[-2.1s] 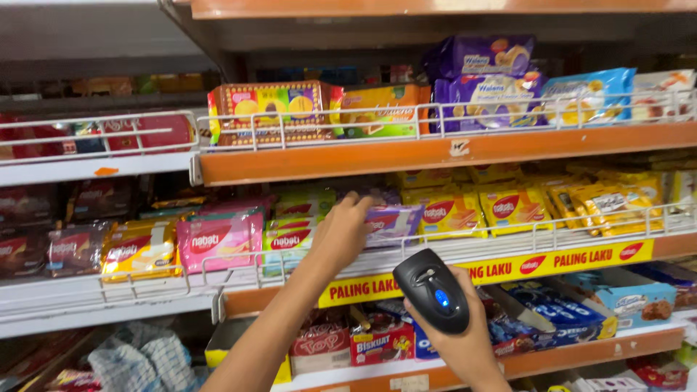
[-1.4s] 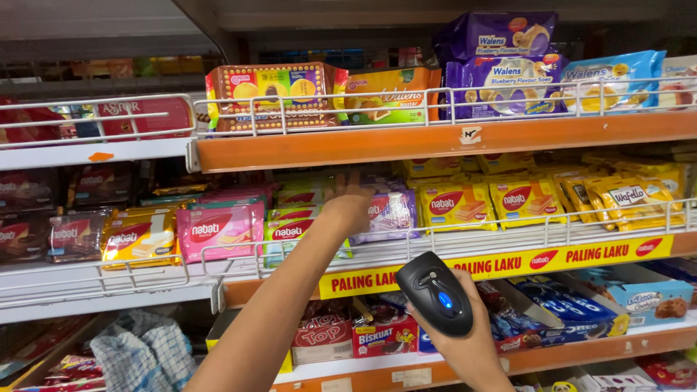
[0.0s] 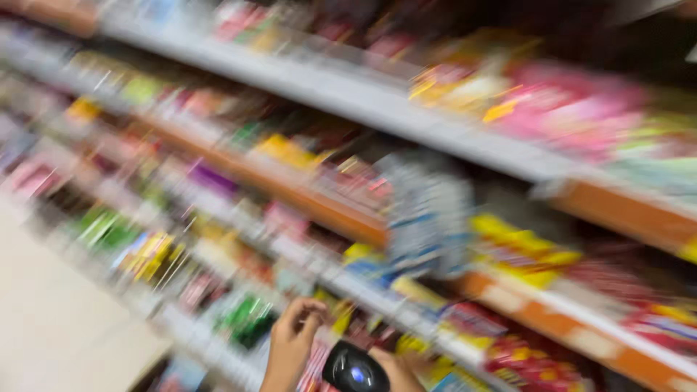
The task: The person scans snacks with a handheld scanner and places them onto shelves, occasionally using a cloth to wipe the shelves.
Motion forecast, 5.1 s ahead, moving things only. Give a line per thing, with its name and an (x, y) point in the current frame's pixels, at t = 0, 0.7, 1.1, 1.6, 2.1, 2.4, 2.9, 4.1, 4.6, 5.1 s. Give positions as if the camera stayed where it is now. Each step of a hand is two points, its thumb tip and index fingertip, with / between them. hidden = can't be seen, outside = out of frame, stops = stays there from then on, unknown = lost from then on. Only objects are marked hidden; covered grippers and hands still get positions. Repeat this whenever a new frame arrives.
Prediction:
black handheld barcode scanner: (355, 370) (271, 371) (261, 376) (264, 366) (266, 365) (267, 366) (272, 363) (273, 359) stops
left hand: (323, 310)/(327, 305) outside outside outside outside outside outside outside/(263, 391) outside outside
right hand: (351, 382)/(352, 354) (262, 383)/(267, 388) (252, 389)/(255, 390) (254, 376)/(257, 377) (257, 377)/(259, 376) (257, 379)/(260, 377) (263, 375)/(265, 377) (262, 372)/(265, 370) stops

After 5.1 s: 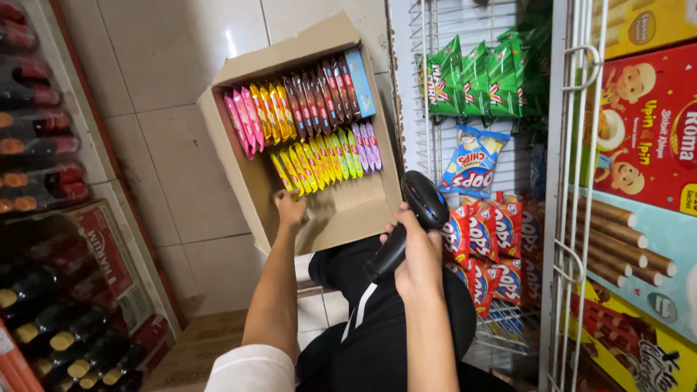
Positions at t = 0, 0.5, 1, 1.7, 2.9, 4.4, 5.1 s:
black handheld barcode scanner: (423, 203) (422, 205) (423, 229) hidden hidden hidden hidden
yellow Nabati wafer pack: (282, 175) (272, 196) (229, 335) hidden hidden hidden hidden
left hand: (306, 193)/(296, 186) (295, 208)/(289, 203) (280, 235)/(278, 231) outside unknown
right hand: (399, 209)/(401, 205) (398, 216)/(402, 210) (398, 242)/(399, 234) unknown

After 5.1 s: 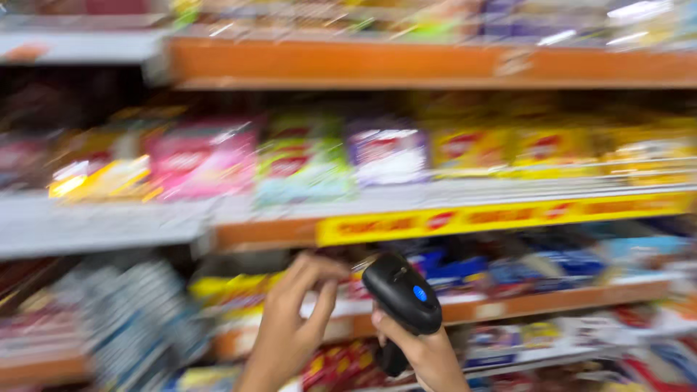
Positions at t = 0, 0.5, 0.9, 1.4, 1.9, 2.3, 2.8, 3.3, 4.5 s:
black handheld barcode scanner: (402, 294) outside outside outside outside outside outside outside outside
left hand: (331, 288)/(340, 280) outside outside outside outside outside outside outside outside
right hand: (375, 320)/(377, 305) outside outside outside outside outside outside outside outside

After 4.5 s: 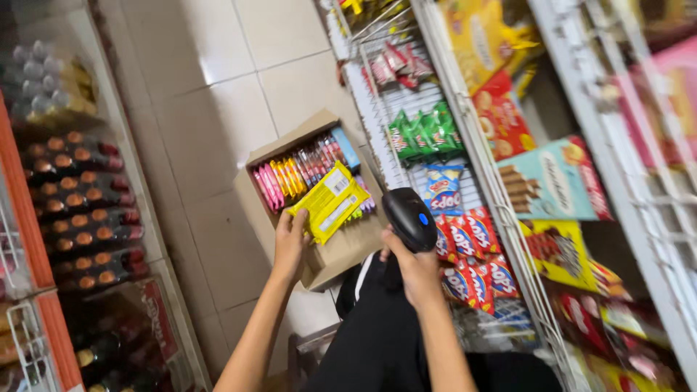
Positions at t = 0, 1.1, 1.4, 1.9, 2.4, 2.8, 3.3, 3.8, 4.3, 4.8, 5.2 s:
black handheld barcode scanner: (409, 219) outside outside hidden hidden hidden outside (362, 216) (355, 216) (360, 227) (357, 225)
yellow Nabati wafer pack: (329, 203) outside hidden hidden hidden hidden hidden hidden hidden hidden hidden
left hand: (303, 211)/(308, 212) outside outside unknown
right hand: (387, 233)/(391, 226) outside outside unknown

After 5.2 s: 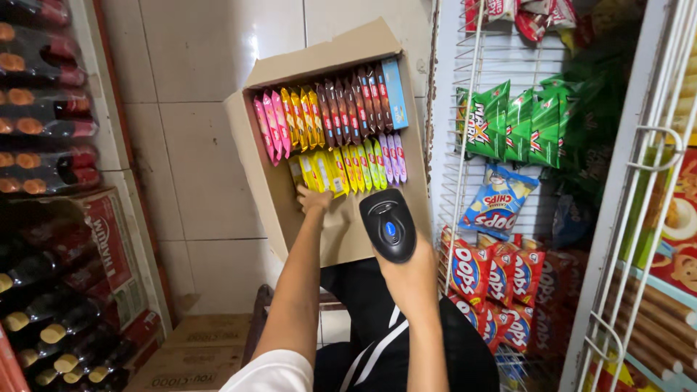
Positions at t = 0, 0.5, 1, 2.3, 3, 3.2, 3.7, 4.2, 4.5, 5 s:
black handheld barcode scanner: (388, 225) (380, 231) (386, 214) hidden hidden hidden hidden hidden hidden outside
yellow Nabati wafer pack: (316, 174) (322, 178) (300, 184) hidden hidden hidden hidden hidden hidden hidden
left hand: (332, 194)/(297, 185) (335, 193)/(314, 191) (314, 194)/(305, 195) unknown

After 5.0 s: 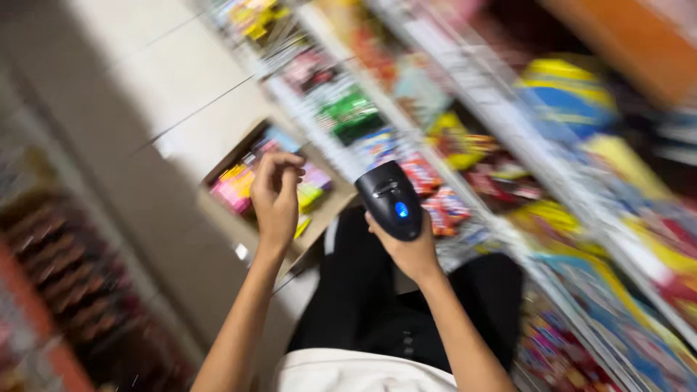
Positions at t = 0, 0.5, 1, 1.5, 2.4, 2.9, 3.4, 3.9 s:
black handheld barcode scanner: (390, 201) (312, 180) (314, 187) (314, 190) (336, 208) (484, 239) outside hidden
yellow Nabati wafer pack: (284, 215) (284, 215) (292, 214) (298, 211) (272, 172) (393, 235) outside hidden
left hand: (291, 170)/(297, 167) (293, 231)/(291, 229) (308, 232)/(301, 226) (308, 228)/(304, 221) (270, 201)/(268, 174) (370, 203)/(401, 226) outside unknown
right hand: (365, 221)/(372, 208) (309, 192)/(313, 185) (311, 197)/(315, 192) (310, 199)/(313, 194) (350, 219)/(341, 198) (442, 275)/(450, 224) outside unknown

